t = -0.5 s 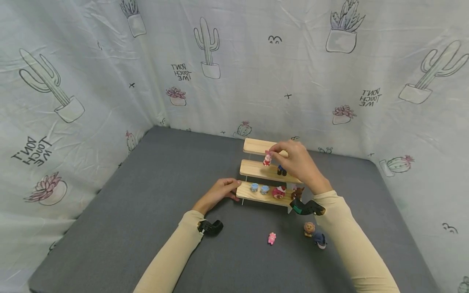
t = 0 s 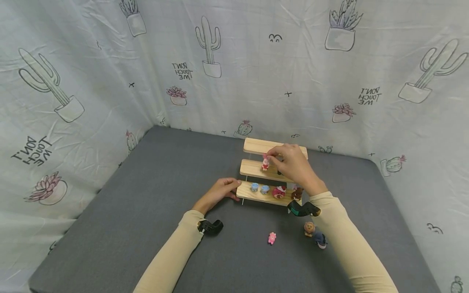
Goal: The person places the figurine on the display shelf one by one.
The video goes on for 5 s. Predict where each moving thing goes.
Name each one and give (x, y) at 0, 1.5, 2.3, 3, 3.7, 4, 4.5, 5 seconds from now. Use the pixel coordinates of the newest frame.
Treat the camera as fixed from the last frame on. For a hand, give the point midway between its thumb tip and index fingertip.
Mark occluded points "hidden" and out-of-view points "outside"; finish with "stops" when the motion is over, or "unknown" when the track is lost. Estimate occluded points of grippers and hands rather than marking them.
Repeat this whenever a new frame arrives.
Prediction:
right hand: (264, 158) (264, 161) (274, 161) (277, 192) (268, 220) (270, 224) (268, 230) (266, 235)

